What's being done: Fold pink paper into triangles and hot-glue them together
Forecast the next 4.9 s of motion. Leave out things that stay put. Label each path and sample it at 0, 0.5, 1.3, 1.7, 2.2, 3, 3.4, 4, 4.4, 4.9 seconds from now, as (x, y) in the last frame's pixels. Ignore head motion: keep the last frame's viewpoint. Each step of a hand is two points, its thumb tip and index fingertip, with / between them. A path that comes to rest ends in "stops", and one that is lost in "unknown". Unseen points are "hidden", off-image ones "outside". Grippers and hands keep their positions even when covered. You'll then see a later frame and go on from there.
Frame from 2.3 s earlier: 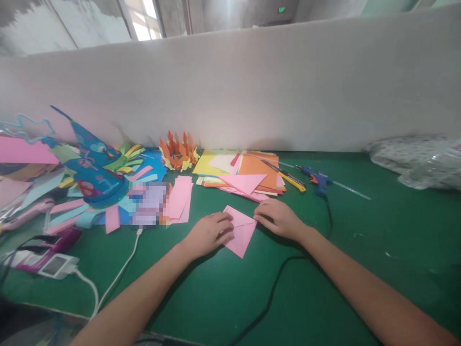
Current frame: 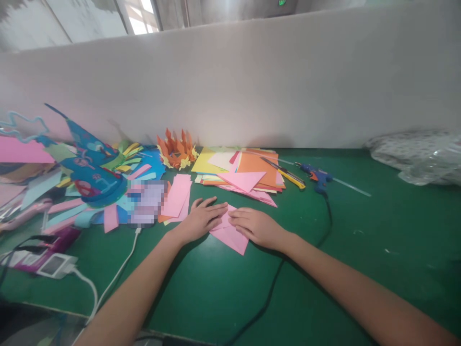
left hand: (221, 220)/(229, 212) (217, 225)/(226, 210) (217, 228)/(226, 212) (215, 226)/(227, 212) (214, 220)/(230, 206) (217, 222)/(233, 211) (223, 220)/(229, 215) (229, 222)/(230, 225) (230, 225)/(236, 220) (229, 225)/(235, 218)
right hand: (237, 227)/(228, 224) (237, 228)/(228, 223) (237, 228)/(228, 223) (237, 228)/(227, 222) (237, 229)/(227, 223) (236, 225)/(236, 212) (242, 211)/(240, 209) (245, 207)/(242, 207) (243, 212)/(241, 215) (248, 217)/(241, 218)

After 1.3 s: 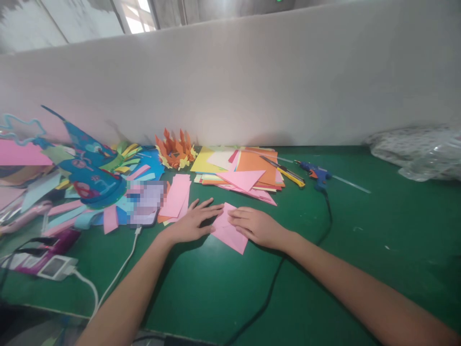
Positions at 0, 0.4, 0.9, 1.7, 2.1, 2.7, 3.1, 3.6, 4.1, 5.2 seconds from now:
left hand: (217, 228)/(225, 212) (214, 226)/(226, 212) (214, 220)/(229, 206) (216, 222)/(233, 210) (222, 220)/(228, 214) (228, 221)/(230, 224) (229, 224)/(235, 219) (228, 224)/(234, 217) (229, 224)/(235, 217) (228, 223)/(235, 212)
right hand: (237, 227)/(227, 222) (237, 227)/(227, 222) (237, 228)/(227, 222) (236, 224)/(235, 211) (241, 211)/(239, 208) (244, 206)/(242, 206) (242, 212)/(240, 214) (247, 216)/(240, 217) (246, 216)/(240, 218) (251, 213)/(246, 219)

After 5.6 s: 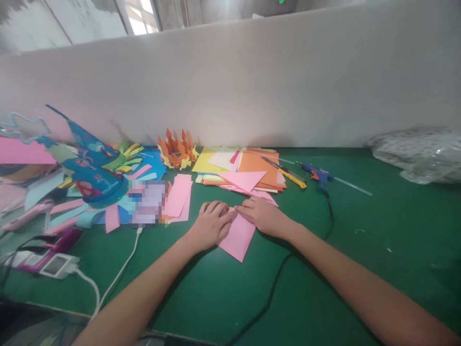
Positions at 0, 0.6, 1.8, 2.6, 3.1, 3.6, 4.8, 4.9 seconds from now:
left hand: (229, 223)/(236, 214) (228, 222)/(232, 211) (219, 216)/(221, 205) (212, 210)/(211, 201) (216, 214)/(218, 219) (214, 217)/(218, 222) stops
right hand: (246, 213)/(235, 210) (249, 209)/(245, 210) (241, 218)/(236, 220) (242, 220)/(229, 209) stops

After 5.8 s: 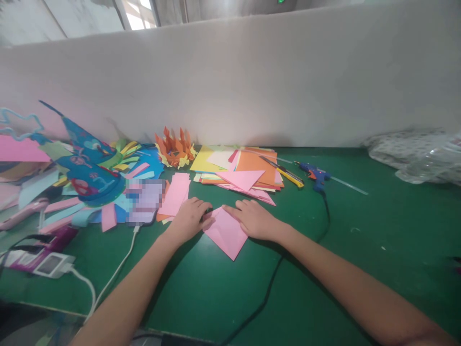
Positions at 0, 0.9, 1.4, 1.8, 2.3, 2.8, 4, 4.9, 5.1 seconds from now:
folded pink paper: (227, 231) (228, 231) (227, 231) (228, 232) (229, 232) (236, 244) (234, 249) (234, 251) (231, 242)
left hand: (213, 216)/(211, 213) (221, 226)/(221, 225) (210, 226)/(219, 222) (212, 228)/(219, 222) (221, 228)/(219, 224) (229, 241)/(227, 216) (234, 227)/(222, 205) (234, 227)/(224, 210) (231, 221)/(219, 206)
right hand: (240, 218)/(224, 207) (241, 219)/(225, 207) (239, 218)/(224, 208) (240, 218)/(224, 207) (234, 217)/(228, 210) (232, 220)/(227, 216) (228, 220)/(235, 224) (229, 214)/(235, 222) (228, 212)/(236, 222)

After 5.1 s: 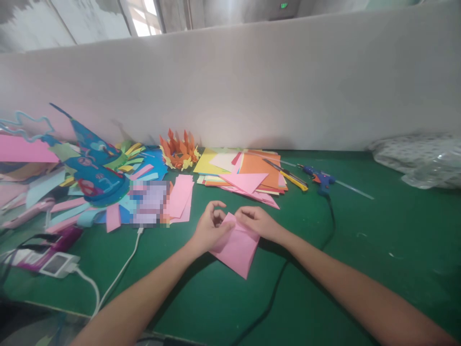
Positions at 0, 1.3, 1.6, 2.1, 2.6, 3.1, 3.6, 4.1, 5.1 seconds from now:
folded pink paper: (236, 245) (236, 216) (233, 211) (231, 225) (232, 227) (232, 226) (232, 227) (231, 227) (226, 216)
left hand: (236, 223)/(224, 208) (225, 213)/(219, 206) (220, 209)/(218, 210) (209, 235)/(220, 237) (238, 248)/(234, 214) (239, 249)/(233, 212) (239, 249)/(237, 218) (233, 259)/(232, 223) (213, 220)/(210, 220)
right hand: (233, 215)/(240, 225) (245, 211)/(251, 217) (246, 209)/(246, 216) (252, 226)/(236, 227) (238, 239)/(246, 229) (247, 217)/(249, 216) (242, 214)/(232, 209) (246, 242)/(235, 222) (242, 213)/(233, 211)

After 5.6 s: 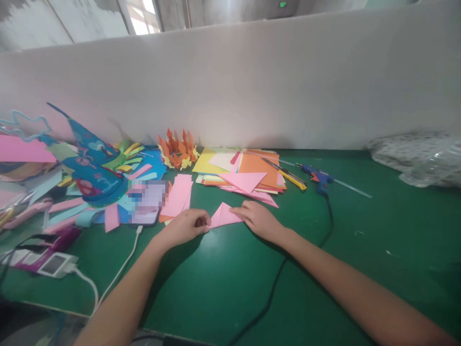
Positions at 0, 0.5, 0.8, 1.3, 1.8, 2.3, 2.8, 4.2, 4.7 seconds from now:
folded pink paper: (224, 216) (222, 217) (221, 219) (221, 219) (224, 218) (228, 216) (231, 216) (231, 225) (231, 224)
left hand: (210, 228)/(209, 227) (203, 230)/(206, 232) (201, 232)/(204, 235) (207, 232)/(194, 235) (221, 222)/(217, 225) (232, 225)/(222, 223) (229, 223)/(222, 221) (223, 222)/(227, 225) (225, 226)/(227, 231)
right hand: (240, 213)/(230, 212) (237, 214)/(229, 213) (235, 214)/(228, 214) (236, 215)/(227, 215) (234, 216)/(226, 215) (235, 217)/(228, 201) (250, 210)/(241, 199) (239, 222)/(236, 225) (239, 224)/(236, 227)

